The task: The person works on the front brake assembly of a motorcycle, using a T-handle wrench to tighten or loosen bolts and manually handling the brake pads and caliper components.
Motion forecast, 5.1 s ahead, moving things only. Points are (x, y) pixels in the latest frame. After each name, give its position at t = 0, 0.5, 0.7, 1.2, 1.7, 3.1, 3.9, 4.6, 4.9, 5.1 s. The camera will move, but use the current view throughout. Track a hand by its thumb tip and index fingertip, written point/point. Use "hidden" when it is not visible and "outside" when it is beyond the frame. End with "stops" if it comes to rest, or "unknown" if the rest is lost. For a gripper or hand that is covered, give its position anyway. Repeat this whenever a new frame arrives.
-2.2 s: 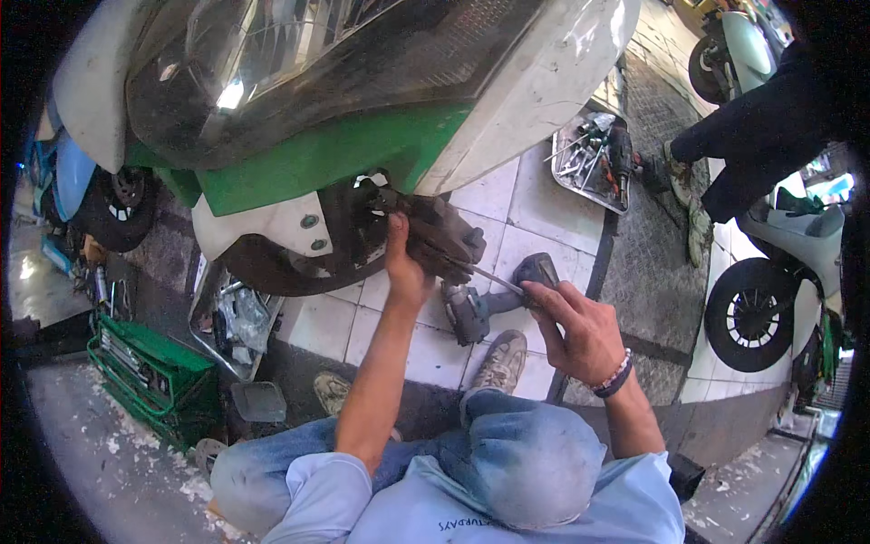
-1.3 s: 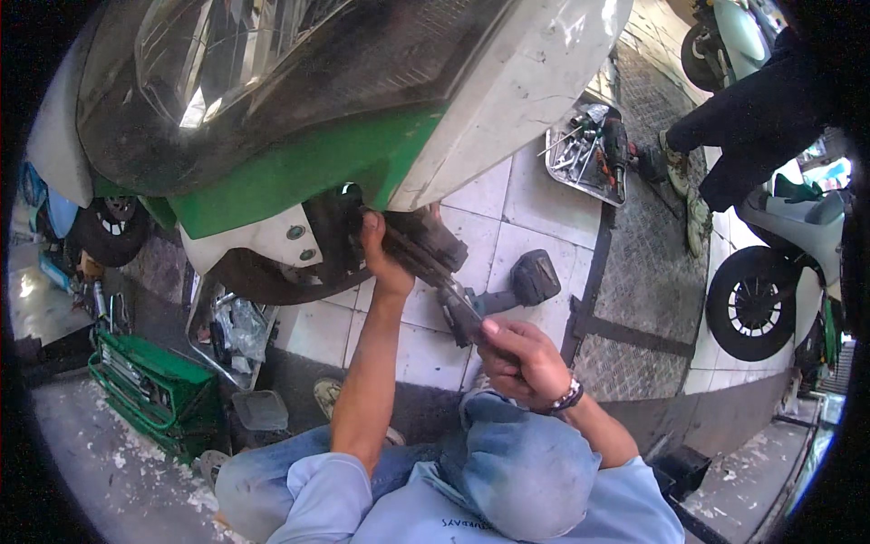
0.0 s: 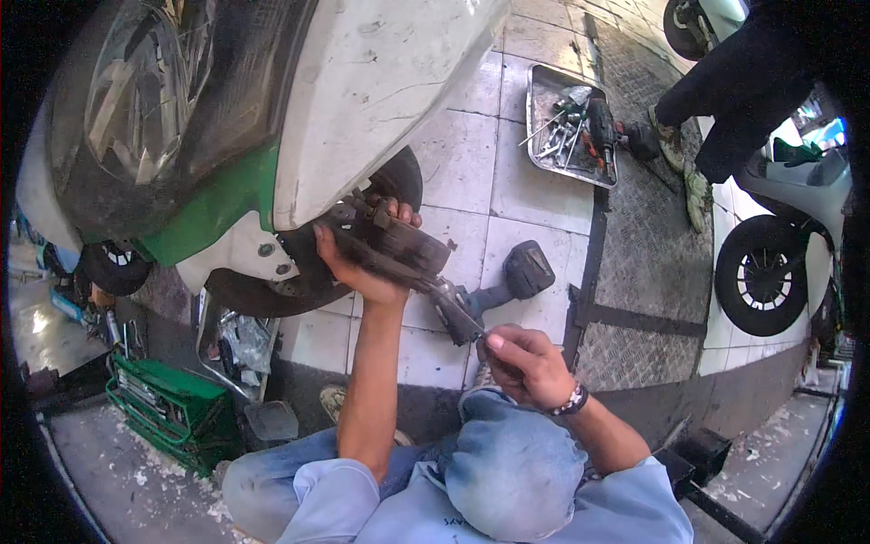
flat screwdriver with dark handle: (476, 326) (470, 333) (497, 325) (481, 330) (469, 338) (452, 308) (440, 311) (437, 309) (449, 310) (447, 305)
left hand: (308, 233)/(380, 202) (305, 234)/(378, 202) (303, 228)/(379, 200) (303, 232)/(376, 201) (302, 232)/(381, 206) (330, 219)/(372, 202) (334, 194)/(379, 199) (340, 187)/(377, 205) stops
right hand: (493, 336)/(491, 363) (482, 342)/(474, 368) (512, 334)/(496, 357) (503, 340)/(493, 366) (487, 347)/(473, 372) (460, 310)/(460, 337) (449, 321)/(450, 340) (446, 319)/(446, 341) (460, 320)/(460, 339) (456, 311)/(458, 332)

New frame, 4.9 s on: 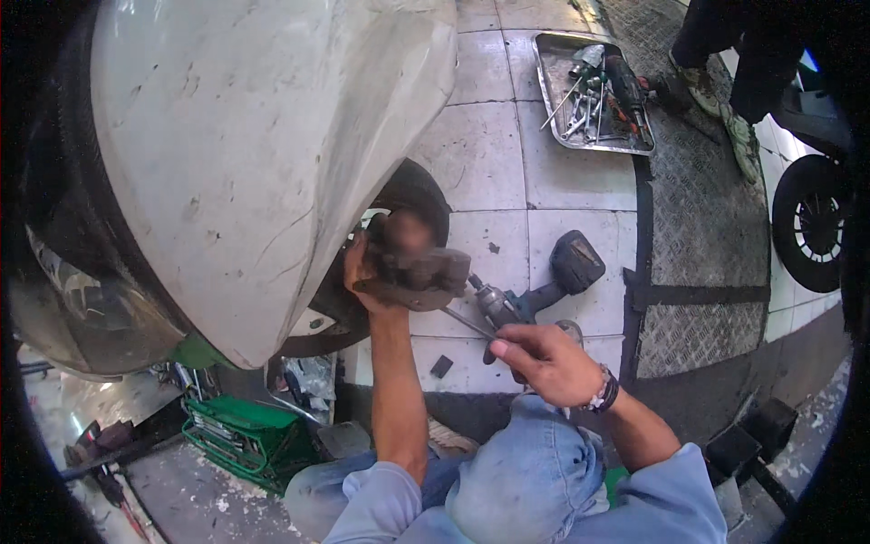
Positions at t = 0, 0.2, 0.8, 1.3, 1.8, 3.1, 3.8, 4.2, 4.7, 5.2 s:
flat screwdriver with dark handle: (485, 336) (483, 331) (474, 344) (466, 347) (461, 351) (541, 315) (528, 329) (551, 320) (539, 249) (552, 188)
left hand: (353, 232)/(391, 242) (353, 237)/(392, 245) (350, 247)/(391, 237) (352, 242)/(395, 232) (348, 243)/(391, 233) (331, 258)/(387, 227) (333, 259)/(385, 234) (334, 255)/(387, 231) (325, 260)/(365, 229) (325, 269)/(366, 229)
right hand: (496, 347)/(501, 363) (491, 339)/(499, 355) (485, 349)/(477, 372) (480, 352)/(465, 372) (475, 358)/(459, 375) (555, 321)/(558, 342) (539, 341)/(542, 345) (567, 331)/(566, 349) (544, 253)/(551, 247) (557, 116)/(563, 117)

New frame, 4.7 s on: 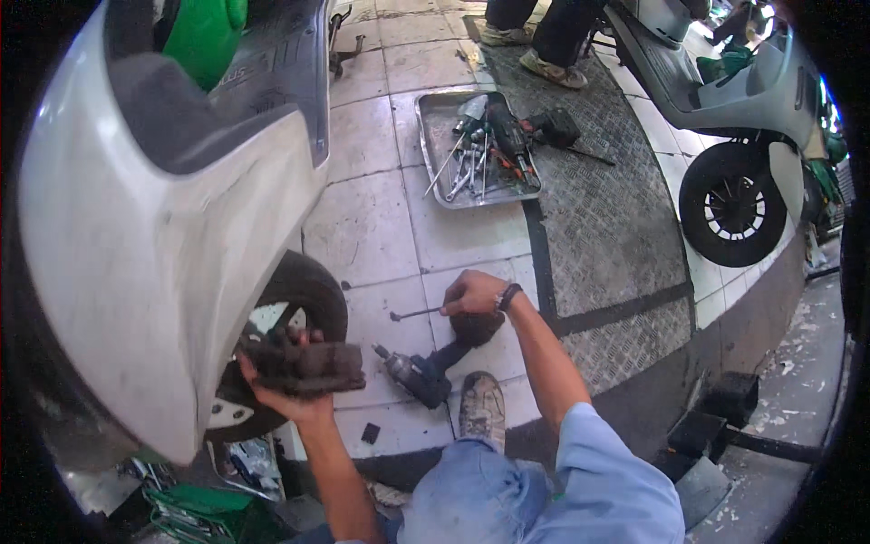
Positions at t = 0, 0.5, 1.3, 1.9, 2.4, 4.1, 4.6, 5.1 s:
dark metal brake caliper: (310, 367) (314, 364) (322, 342) (337, 366) (341, 365) (325, 359) (325, 367) (321, 366)
flat screwdriver with dark handle: (438, 310) (440, 247) stops
silver L-shaped hex key: hidden hidden (414, 306) (399, 392) (403, 412) (365, 413) (384, 383) (378, 347)
left hand: (236, 357)/(265, 325) (236, 366)/(264, 327) (237, 355)/(258, 303) (341, 352)/(337, 318) (310, 358)/(323, 323) (291, 377)/(298, 345) stops
right hand: (441, 315)/(449, 306) (444, 174)/(451, 174) (437, 328)/(418, 309) (406, 389)/(405, 383) (391, 394)/(387, 386) (370, 397)/(379, 438) (399, 399)/(416, 402) (393, 337)/(381, 311)

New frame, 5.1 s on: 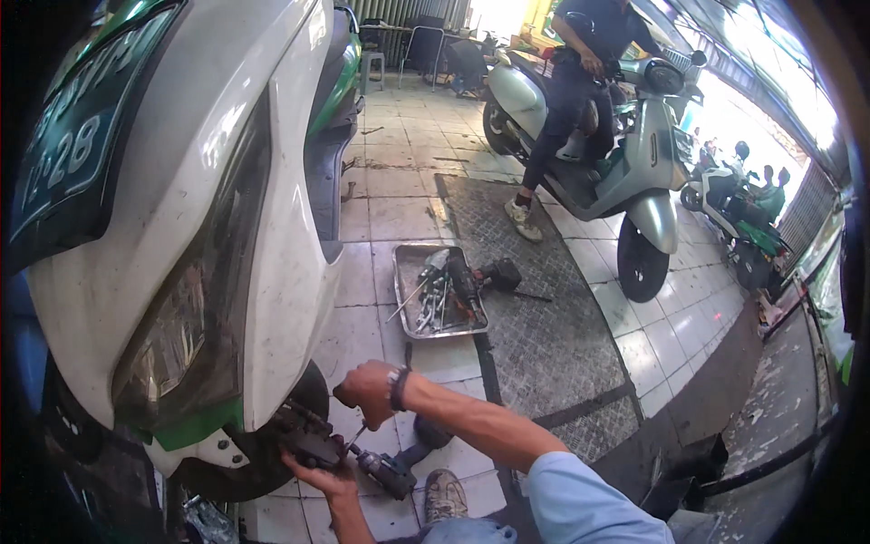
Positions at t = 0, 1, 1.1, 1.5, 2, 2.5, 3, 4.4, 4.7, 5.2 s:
silver L-shaped hex key: (360, 431) hidden hidden hidden (305, 380) (342, 400) (361, 486) (339, 484) (371, 475) (350, 428)
left hand: (279, 448)/(292, 425) (285, 455)/(285, 430) (283, 456)/(286, 430) (271, 448)/(269, 428) (277, 451)/(268, 432) (274, 451)/(284, 426) (285, 448)/(300, 420) (290, 449)/(312, 419) (291, 443)/(315, 416) (285, 443)/(308, 417)
right hand: (374, 424)/(365, 404) (309, 372)/(322, 373) (286, 384)/(296, 368) (303, 389)/(305, 380) (322, 414)/(320, 403) (361, 408)/(351, 399) (357, 454)/(362, 460) (354, 442)/(333, 471) (368, 473)/(362, 480) (357, 418)/(342, 385)

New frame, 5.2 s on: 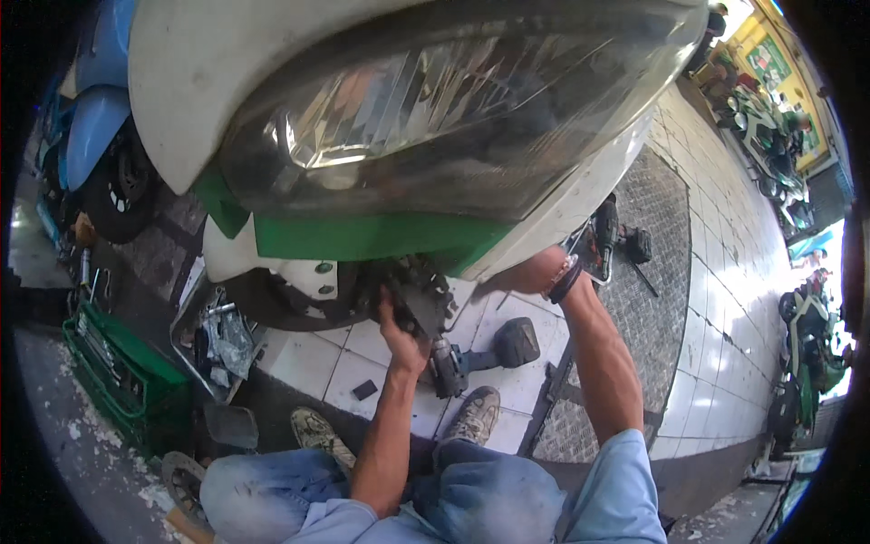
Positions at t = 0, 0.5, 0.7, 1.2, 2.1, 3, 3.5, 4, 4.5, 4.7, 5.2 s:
dark metal brake caliper: (419, 301) (417, 301) (414, 301) (414, 303) (420, 307) (421, 307) (425, 307) (423, 311) (421, 311) (411, 324) (430, 308)
silver L-shaped hex key: (465, 307) (474, 315) (479, 316) (443, 379) (403, 348) (419, 377) (446, 368) (498, 309) (449, 305) (466, 318) (500, 344)
left hand: (377, 290)/(416, 273) (373, 291)/(411, 272) (371, 290)/(407, 271) (377, 289)/(416, 273) (379, 297)/(422, 287) (379, 293)/(422, 278) (382, 296)/(422, 276) (381, 296)/(422, 280) (380, 301)/(413, 280) (384, 306)/(407, 288) (391, 300)/(426, 280)
right hand: (480, 301)/(484, 260) (501, 297)/(486, 285) (489, 315)/(485, 309) (439, 377)/(433, 365) (422, 331)/(393, 344) (423, 363)/(412, 382) (443, 364)/(429, 389) (518, 287)/(512, 274) (447, 265)/(444, 244) (403, 307)/(396, 282) (513, 371)/(517, 374)

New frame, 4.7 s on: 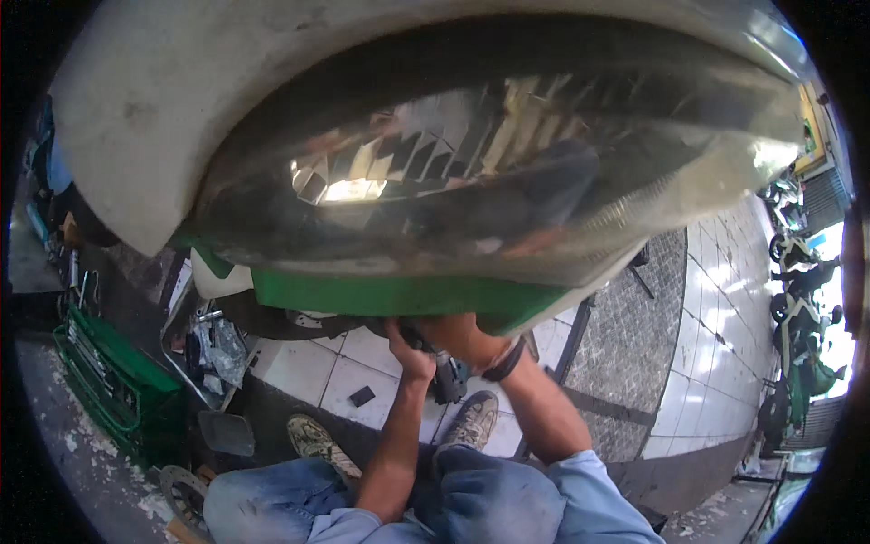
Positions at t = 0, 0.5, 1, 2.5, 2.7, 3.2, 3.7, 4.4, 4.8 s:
dark metal brake caliper: (411, 333) (431, 318) (401, 312) (440, 308) (443, 296) (432, 301) (439, 294) (431, 321) (431, 320)
silver L-shaped hex key: (470, 330) (502, 354) hidden (501, 337) (490, 323) (454, 277) (445, 275) (514, 348) (517, 356)
left hand: (383, 315)/(406, 295) (391, 311)/(427, 289) (367, 309)/(370, 286) (427, 302)/(431, 287) (424, 300)/(433, 287) (413, 299)/(426, 281) (421, 300)/(430, 283) (388, 310)/(427, 288) (386, 311)/(423, 286)
right hand: (405, 320)/(398, 294) (515, 381)/(519, 383) (435, 270)/(442, 257) (515, 357)/(512, 353) (489, 271)/(484, 267) (461, 301)/(469, 295) (452, 286)/(454, 283) (550, 346)/(554, 335) (547, 364)/(559, 360)

